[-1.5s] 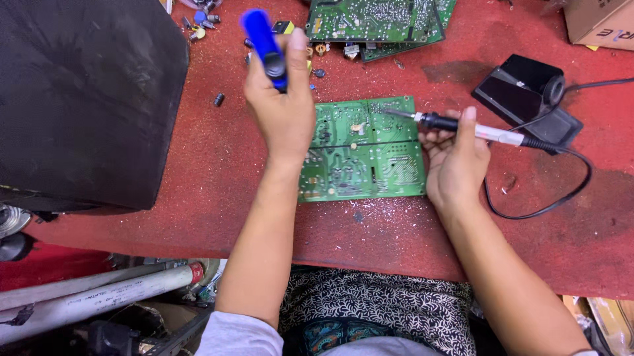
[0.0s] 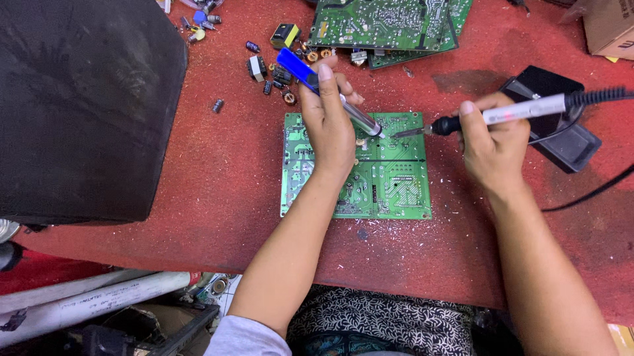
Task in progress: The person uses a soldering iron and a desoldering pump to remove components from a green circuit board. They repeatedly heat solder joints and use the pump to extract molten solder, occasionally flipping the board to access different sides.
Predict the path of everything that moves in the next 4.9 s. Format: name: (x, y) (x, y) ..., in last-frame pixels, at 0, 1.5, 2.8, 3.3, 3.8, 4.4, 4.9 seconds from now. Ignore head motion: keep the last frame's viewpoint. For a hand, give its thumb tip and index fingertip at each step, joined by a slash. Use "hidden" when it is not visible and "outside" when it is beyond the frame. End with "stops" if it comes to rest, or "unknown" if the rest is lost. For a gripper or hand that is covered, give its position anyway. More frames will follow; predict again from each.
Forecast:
white and black soldering iron: (500, 115) (480, 173) (446, 209) (447, 208) (443, 207) (484, 163) (487, 162)
left hand: (321, 72)/(334, 63) (308, 75)/(324, 64) (325, 76)/(335, 65) (327, 77)/(337, 66) (328, 78)/(335, 66) (325, 77)/(333, 64) (323, 77)/(333, 63)
right hand: (466, 104)/(467, 118) (449, 154)/(451, 154) (420, 180)/(424, 186) (423, 180)/(426, 183) (422, 178)/(431, 185) (469, 139)/(471, 152) (474, 138)/(476, 153)

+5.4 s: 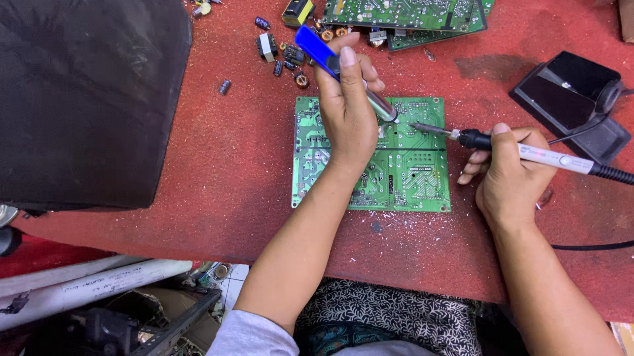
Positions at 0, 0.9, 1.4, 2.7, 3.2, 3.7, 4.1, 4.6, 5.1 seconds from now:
white and black soldering iron: (513, 149) (553, 146) (540, 148) (510, 153) (491, 174) (492, 173) (492, 173) (491, 172) (501, 162)
blue and silver desoldering pump: (347, 75) (380, 75) (322, 76) (360, 76) stops
left hand: (343, 56)/(355, 40) (404, 70)/(400, 43) (311, 63)/(343, 50) (351, 63)/(358, 33) (356, 61)/(360, 31) stops
right hand: (501, 125)/(502, 142) (544, 120)/(540, 139) (523, 120)/(524, 138) (485, 127)/(487, 142) (461, 152)/(469, 153) (468, 149)/(473, 155) (467, 149)/(471, 154) (466, 147)/(468, 149) (480, 135)/(483, 150)

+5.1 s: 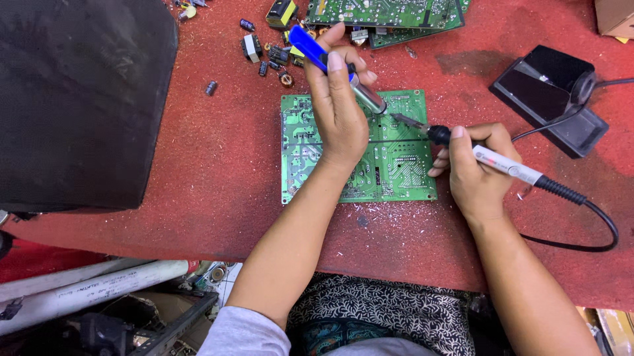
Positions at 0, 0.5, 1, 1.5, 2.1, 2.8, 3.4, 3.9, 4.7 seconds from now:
green circuit board with brown component side: (357, 146) (357, 146) (357, 146) (357, 146) (357, 146) (357, 146) (357, 146) (357, 146) (373, 140)
white and black soldering iron: (479, 153) (487, 144) (498, 141) (527, 135) (497, 140) (492, 140) (485, 146) (526, 136) (552, 143)
blue and silver desoldering pump: (339, 71) (343, 72) (356, 71) (422, 42) (301, 75) (316, 65) (350, 61) (401, 41) (351, 183)
left hand: (333, 60)/(339, 30) (339, 61)/(343, 32) (349, 60)/(355, 30) (436, 42)/outside (238, 41)/(312, 67) (294, 44)/(298, 15) (342, 45)/(340, 15) (420, 41)/outside (364, 186)/(383, 176)
right hand: (458, 128)/(462, 143) (471, 119)/(471, 135) (483, 115)/(481, 132) (513, 106)/(509, 124) (479, 114)/(480, 126) (474, 115)/(474, 131) (462, 120)/(466, 131) (512, 107)/(509, 120) (538, 108)/(540, 100)

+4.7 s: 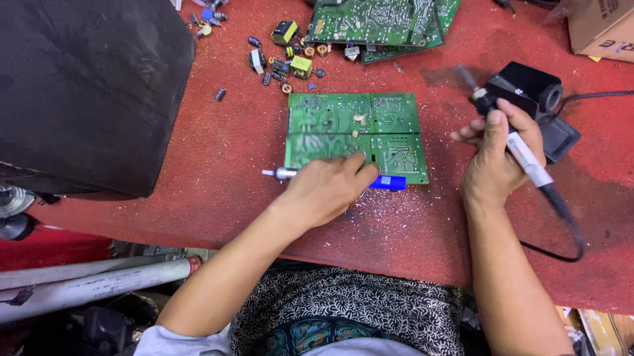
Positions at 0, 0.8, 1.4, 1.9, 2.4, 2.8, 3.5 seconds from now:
green circuit board with brown component side: (356, 138) (347, 103) (345, 107) (348, 110) (347, 108) (346, 107) (346, 96)
white and black soldering iron: (513, 143) (429, 136) (466, 120) (465, 97) (467, 91) stops
blue and silver desoldering pump: (337, 178) (322, 69) (320, 86) (341, 146) (350, 162) (357, 166) (350, 162)
left hand: (349, 181)/(365, 172) (357, 68)/(343, 56) (353, 84)/(347, 67) (382, 134)/(360, 123) (375, 159)/(361, 153) (372, 153)/(366, 155) (368, 157)/(365, 147)
right hand: (499, 112)/(502, 106) (369, 150)/(440, 99) (447, 116)/(473, 86) (425, 85)/(455, 66) (424, 81)/(457, 62) (423, 83)/(458, 67) (425, 85)/(459, 69)

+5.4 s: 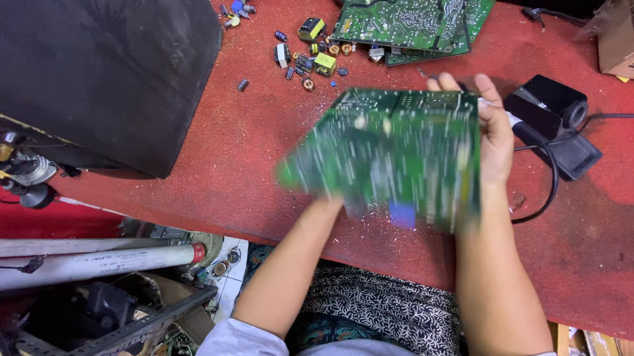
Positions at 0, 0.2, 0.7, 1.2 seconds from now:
green circuit board with brown component side: (396, 153) (398, 163) (404, 143) (409, 109)
white and black soldering iron: (503, 116) (480, 106) (483, 86) (502, 4)
left hand: (355, 154)/(348, 143) (363, 124)/(357, 115) (372, 109)/(369, 90) (379, 90)/(376, 81)
right hand: (475, 104)/(480, 82) (479, 104)/(476, 88) (448, 83)/(472, 65) (442, 28)/outside

